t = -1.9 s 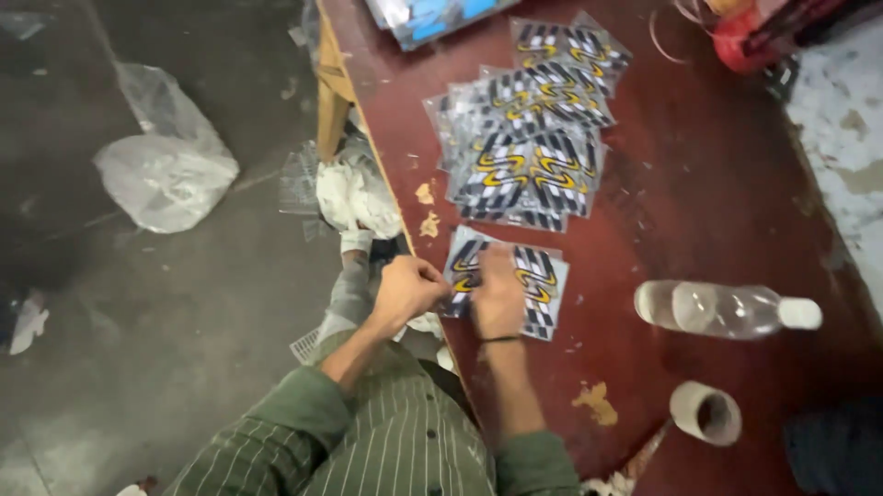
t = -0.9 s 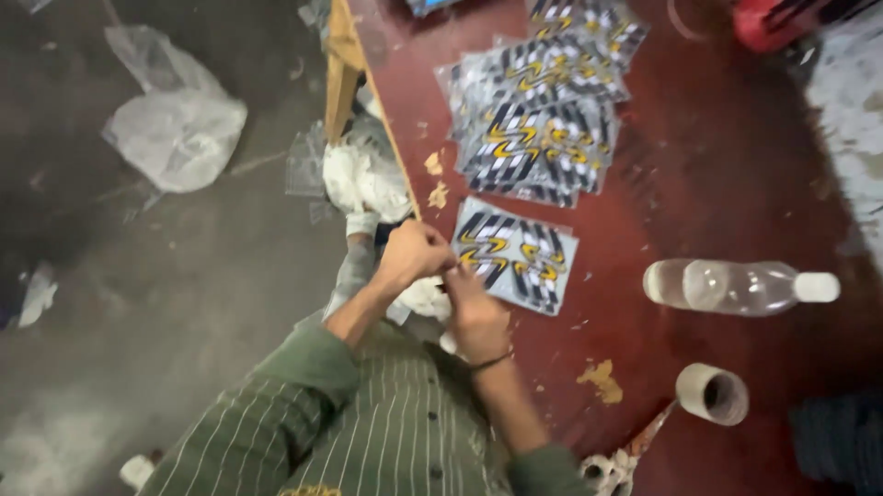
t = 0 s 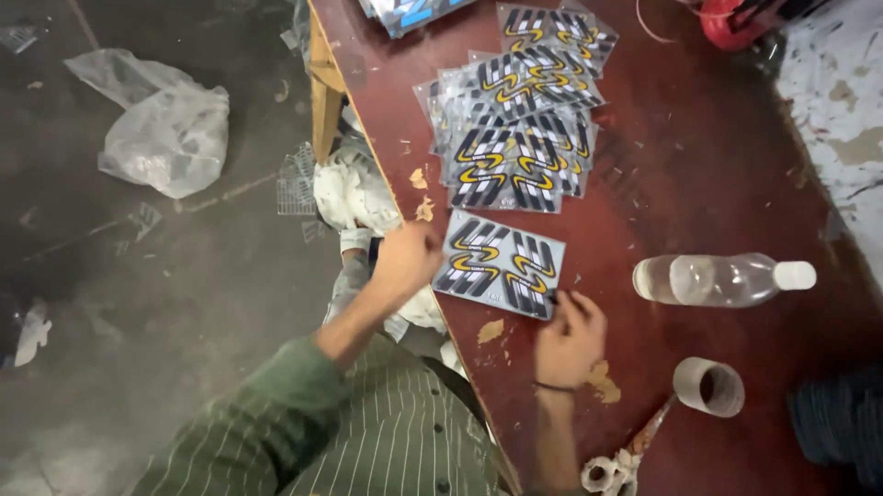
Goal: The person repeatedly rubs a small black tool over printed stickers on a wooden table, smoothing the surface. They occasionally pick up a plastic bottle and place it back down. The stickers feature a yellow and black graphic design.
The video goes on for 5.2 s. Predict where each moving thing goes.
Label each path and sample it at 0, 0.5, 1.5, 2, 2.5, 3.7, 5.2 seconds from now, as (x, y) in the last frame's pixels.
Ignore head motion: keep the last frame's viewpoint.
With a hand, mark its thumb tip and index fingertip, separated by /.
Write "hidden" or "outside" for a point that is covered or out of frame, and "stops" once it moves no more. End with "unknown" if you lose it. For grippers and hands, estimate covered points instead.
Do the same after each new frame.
small black cloth: (555, 296) (446, 276) (450, 286) (530, 304) (536, 308) (580, 331) (861, 406)
clear plastic bottle with white cap: (722, 280) (722, 280) (722, 280) (722, 280) (722, 280) (722, 280) (778, 312)
yellow and black sticker sheet: (499, 263) (499, 263) (499, 263) (499, 263) (501, 276) (554, 246) (503, 184)
left hand: (443, 246)/(438, 243) (446, 274)/(440, 268) (438, 274)/(432, 272) (462, 271)/(434, 257) (455, 266)/(448, 242) (498, 205)/(502, 180) (403, 320)/(399, 302)
right hand: (561, 321)/(562, 291) (481, 270)/(482, 250) (482, 307)/(481, 281) (538, 318)/(538, 287) (544, 329)/(544, 300) (588, 335)/(593, 318) (841, 348)/outside

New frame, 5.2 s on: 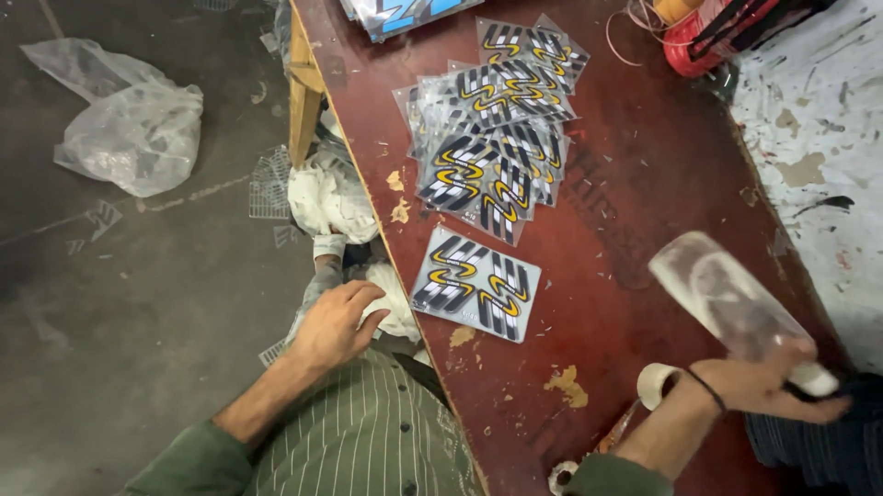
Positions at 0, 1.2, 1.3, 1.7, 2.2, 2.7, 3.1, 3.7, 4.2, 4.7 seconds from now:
small black cloth: (807, 391) (742, 285) (678, 287) (488, 294) (434, 305) (436, 301) (438, 298) (514, 298) (562, 321) (489, 278)
clear plastic bottle with white cap: (735, 306) (696, 281) stops
yellow and black sticker sheet: (476, 282) (476, 282) (476, 282) (476, 282) (476, 282) (476, 282) (476, 282) (482, 268) (526, 164) (510, 158)
left hand: (386, 313)/(382, 295) (429, 280)/(425, 277) (432, 283)/(426, 281) (433, 285)/(423, 283) (433, 286)/(425, 285) (432, 289)/(424, 288) (433, 283)/(427, 286) (448, 275)/(441, 266) (475, 193)/(464, 165) (424, 275)/(419, 268)
right hand: (789, 338)/(849, 368) (730, 305)/(732, 285) (603, 307)/(602, 287) (497, 315)/(503, 288) (468, 328)/(472, 296) (497, 277)/(494, 253) (463, 325)/(472, 292) (508, 322)/(510, 295) (564, 337)/(568, 313) (464, 307)/(475, 284)

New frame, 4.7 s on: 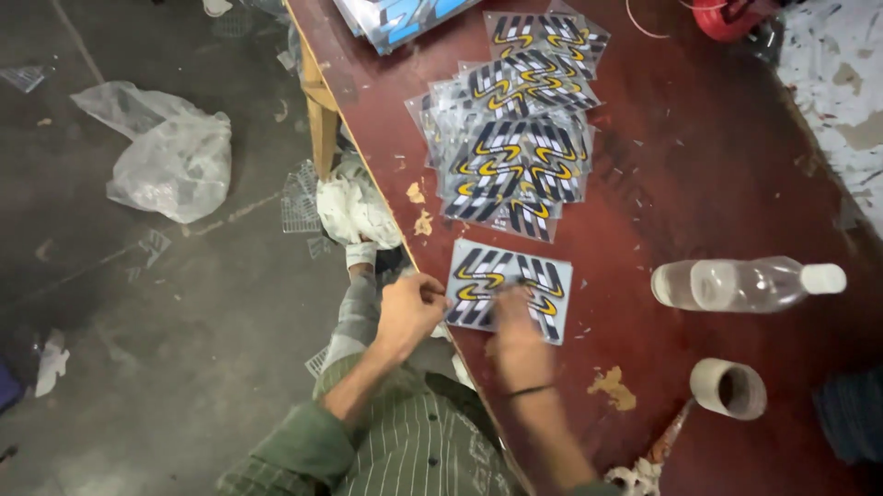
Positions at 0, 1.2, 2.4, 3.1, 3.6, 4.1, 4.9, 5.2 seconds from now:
small black cloth: (513, 289) (462, 308) (606, 354) (599, 354) (607, 353) (541, 319) hidden hidden
yellow and black sticker sheet: (508, 291) (508, 291) (504, 295) (510, 291) (545, 186) (520, 153) stops
left hand: (442, 295)/(438, 288) (443, 300)/(436, 295) (451, 252)/(450, 245) (476, 273)/(475, 254) (485, 209)/(472, 185) (452, 301)/(447, 285) (448, 314)/(437, 306) (448, 314)/(440, 306)
right hand: (489, 321)/(498, 296) (492, 343)/(485, 311) (614, 375)/(624, 360) (619, 371)/(621, 368) (628, 376)/(630, 372) (559, 335)/(560, 314) (494, 314)/(496, 287) (497, 291)/(500, 261)

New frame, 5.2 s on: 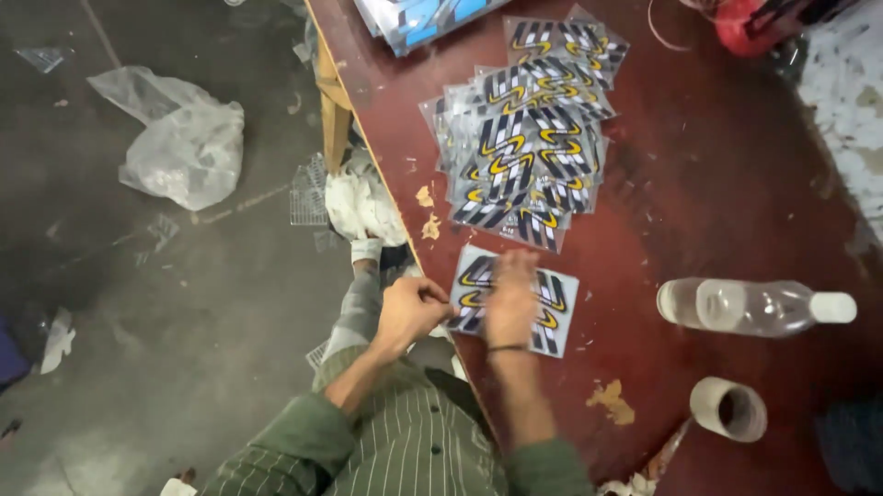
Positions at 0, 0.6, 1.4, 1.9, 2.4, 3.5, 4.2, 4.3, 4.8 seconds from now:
small black cloth: hidden (543, 313) (590, 349) (543, 305) (452, 257) hidden (485, 313) (521, 322) hidden
yellow and black sticker sheet: (513, 300) (513, 300) (531, 185) (528, 175) (528, 175) (528, 175) (528, 175) (528, 175) hidden
yellow and black sticker sheet: hidden hidden (508, 295) (508, 295) (508, 295) (508, 295) (507, 288) (517, 288) (524, 142)
left hand: (449, 308)/(441, 300) (443, 301)/(436, 300) (457, 233)/(446, 222) (451, 295)/(443, 290) (453, 300)/(445, 295) (449, 290)/(443, 286) (465, 276)/(476, 261) (475, 274)/(485, 261) (445, 290)/(437, 288)
right hand: (499, 287)/(503, 257) (520, 334)/(523, 309) (604, 345)/(600, 331) (508, 320)/(513, 293) (489, 292)/(480, 260) (508, 314)/(506, 291) (504, 338)/(503, 309) (529, 346)/(530, 315) (530, 322)/(534, 301)

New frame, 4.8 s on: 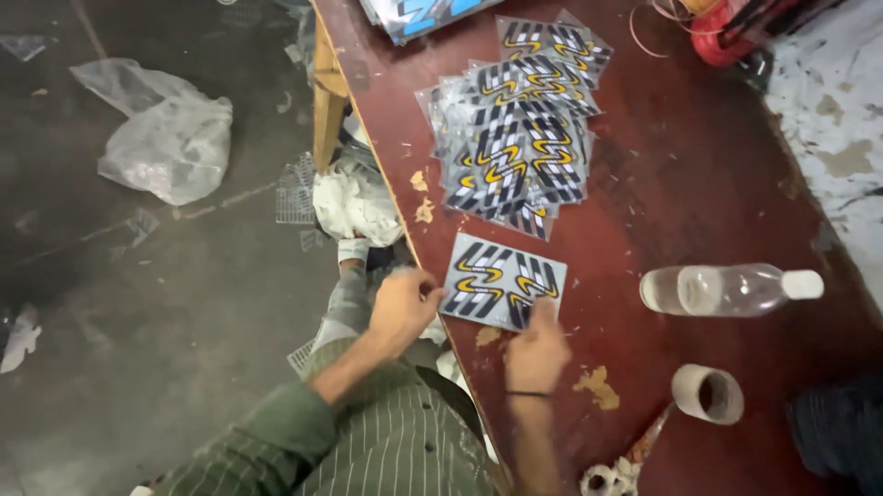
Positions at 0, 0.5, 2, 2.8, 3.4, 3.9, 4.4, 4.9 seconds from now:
small black cloth: hidden hidden (502, 325) (521, 318) (485, 286) (458, 262) (487, 308) (493, 306)
yellow and black sticker sheet: (504, 282) (504, 282) (504, 282) (531, 277) (522, 163) stops
left hand: (445, 286)/(435, 284) (447, 294)/(435, 299) (456, 267)/(461, 245) (492, 268)/(503, 249) (444, 298)/(436, 292) (445, 298)/(440, 293) (447, 289)/(436, 277) (479, 276)/(485, 266)
right hand: (525, 319)/(529, 299) (485, 296)/(482, 261) (511, 337)/(505, 306) (527, 336)/(528, 316) (472, 325)/(467, 302) (471, 290)/(469, 266) (505, 331)/(501, 304) (499, 349)/(497, 315)

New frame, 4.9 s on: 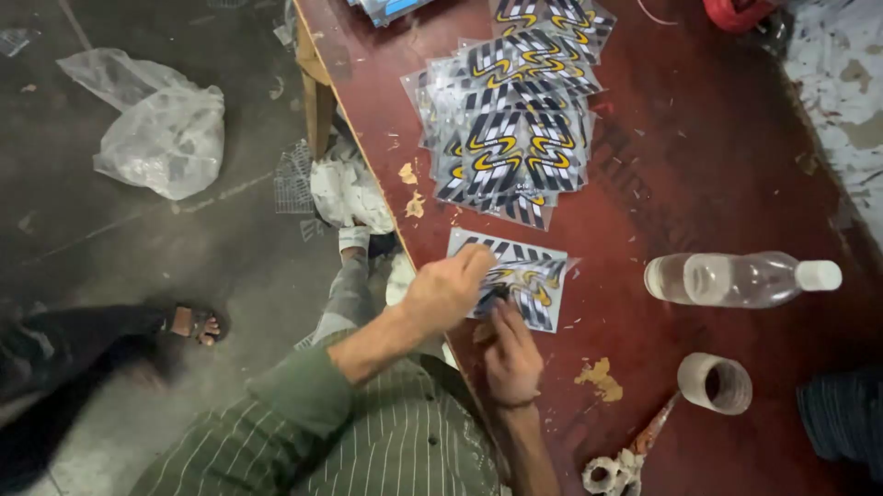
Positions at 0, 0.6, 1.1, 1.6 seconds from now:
small black cloth: (494, 299) hidden hidden (559, 257)
yellow and black sticker sheet: (513, 280) (513, 171) stops
left hand: (478, 271)/(484, 260) (444, 289)/(429, 288) (444, 296)/(423, 299) (448, 299)/(421, 299)
right hand: (501, 342)/(498, 309) (486, 328)/(479, 303) (503, 281)/(497, 256) (512, 286)/(502, 280)

